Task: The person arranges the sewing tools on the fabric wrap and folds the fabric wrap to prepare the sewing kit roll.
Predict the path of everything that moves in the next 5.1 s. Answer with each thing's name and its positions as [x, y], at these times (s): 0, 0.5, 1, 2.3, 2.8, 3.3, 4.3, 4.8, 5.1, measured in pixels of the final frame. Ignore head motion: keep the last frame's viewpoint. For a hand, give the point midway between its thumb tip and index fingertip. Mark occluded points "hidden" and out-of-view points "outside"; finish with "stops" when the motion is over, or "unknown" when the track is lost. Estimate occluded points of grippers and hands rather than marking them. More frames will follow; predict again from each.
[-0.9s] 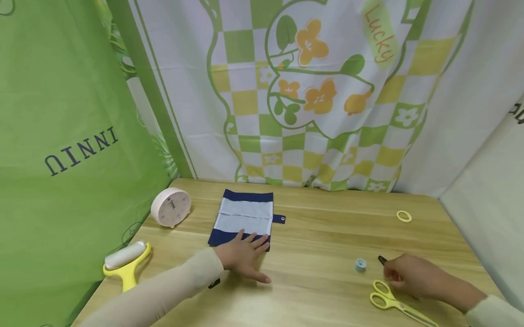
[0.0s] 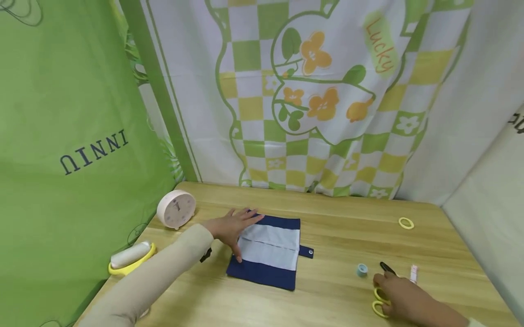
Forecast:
navy and grey fabric wrap: [267, 250] [272, 252] [279, 259] stops
yellow scissors: [382, 305] [375, 313] [295, 255] [260, 238] [258, 250] stops
white thread snips with black cap: [390, 270] [390, 270] [390, 270] [390, 270] [390, 270] [390, 270] [390, 270] [390, 275] [353, 252]
left hand: [258, 237] [254, 245] [264, 251] [259, 251] unknown
right hand: [379, 296] [370, 306] [293, 237] [264, 225] [265, 235] [267, 237] [393, 266] [388, 270] unknown

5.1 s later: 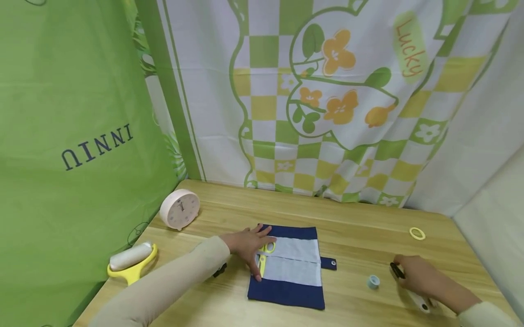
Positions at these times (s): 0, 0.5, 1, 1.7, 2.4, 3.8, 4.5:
white thread snips with black cap: [372, 264] [315, 226] [287, 234] [285, 257] [284, 265] stops
light blue thread spool: [373, 282] [373, 282] hidden hidden hidden [351, 258] [278, 242]

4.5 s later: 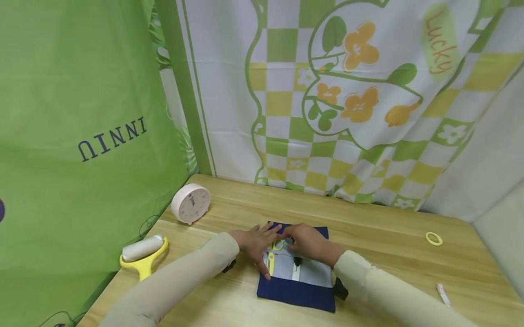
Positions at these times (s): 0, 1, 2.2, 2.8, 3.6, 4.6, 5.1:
light blue thread spool: [289, 242] [287, 247] [286, 250] [283, 254] stops
small pink and white needle tube: [443, 294] [443, 294] [443, 294] [443, 294] [443, 294] [443, 294] [434, 286]
right hand: [288, 242] [289, 247] [288, 242] [287, 246] [288, 249] [433, 266] unknown

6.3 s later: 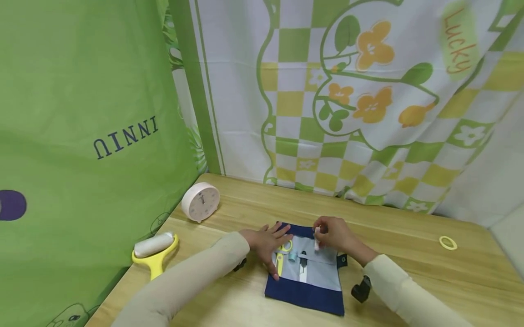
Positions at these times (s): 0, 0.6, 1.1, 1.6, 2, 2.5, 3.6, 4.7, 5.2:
navy and grey fabric wrap: [306, 268] [306, 268] [306, 268] [306, 268] [306, 268] [306, 268] [307, 268] [318, 260] [325, 259]
yellow scissors: [282, 255] [282, 255] [282, 255] [282, 255] [282, 255] [282, 255] [282, 255] [305, 276] [318, 280]
white thread snips with black cap: [303, 266] [303, 266] [303, 266] [303, 266] [303, 266] [303, 266] [303, 266] [325, 260] [330, 258]
light blue thread spool: [293, 255] [293, 255] [293, 255] [293, 255] [293, 255] [293, 255] [293, 255] [311, 263] [320, 266]
small pink and white needle tube: [317, 240] [314, 248] [313, 251] [313, 257] [312, 256] [312, 262] [313, 261] [319, 248] [322, 248]
right hand: [318, 232] [315, 242] [315, 245] [315, 250] [314, 247] [314, 253] [349, 318] [362, 258] [365, 251]

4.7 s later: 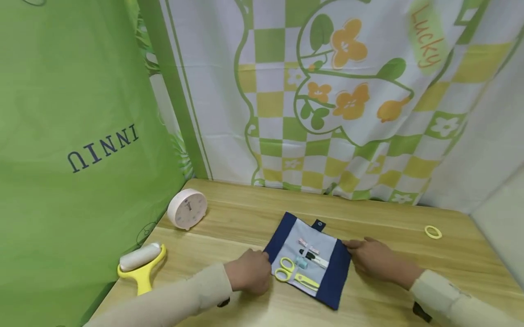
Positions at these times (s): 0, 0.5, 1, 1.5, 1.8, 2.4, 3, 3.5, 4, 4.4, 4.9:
navy and grey fabric wrap: [308, 259] [314, 257] [313, 257] [312, 253] [312, 251] [312, 248] [310, 246] [313, 251] [317, 260] [312, 259] [310, 257]
yellow scissors: [295, 275] [308, 279] [307, 279] [308, 272] [304, 264] [299, 239] [296, 239] [296, 246] hidden hidden hidden
light blue thread spool: [300, 263] [310, 264] [309, 264] [310, 262] [311, 263] hidden hidden hidden hidden hidden hidden
left hand: [266, 275] [275, 277] [280, 276] [274, 267] [279, 261] [280, 241] [283, 250] [283, 253] [285, 247] [281, 245] [278, 242]
right hand: [350, 254] [353, 246] [349, 293] [352, 282] [353, 274] [356, 256] [344, 261] [350, 263] [354, 260] [344, 254] [345, 255]

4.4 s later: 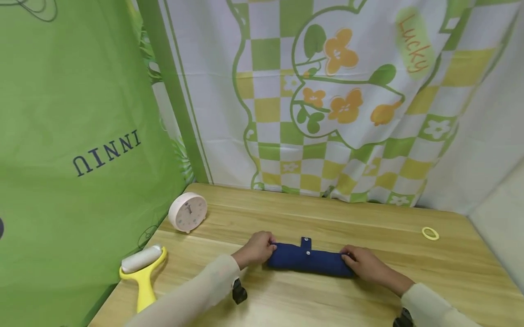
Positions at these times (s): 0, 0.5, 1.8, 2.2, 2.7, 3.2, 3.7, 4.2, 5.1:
navy and grey fabric wrap: [309, 260] [308, 258] [312, 261] [311, 262] [309, 263] [301, 263] [301, 262] [297, 261] [307, 262]
left hand: [279, 246] [277, 243] [304, 250] [305, 252] [303, 252] [303, 252] [302, 251] [300, 251] [286, 250]
right hand: [342, 255] [342, 256] [311, 241] [306, 241] [307, 247] [304, 251] [304, 249] [306, 248] [337, 259]

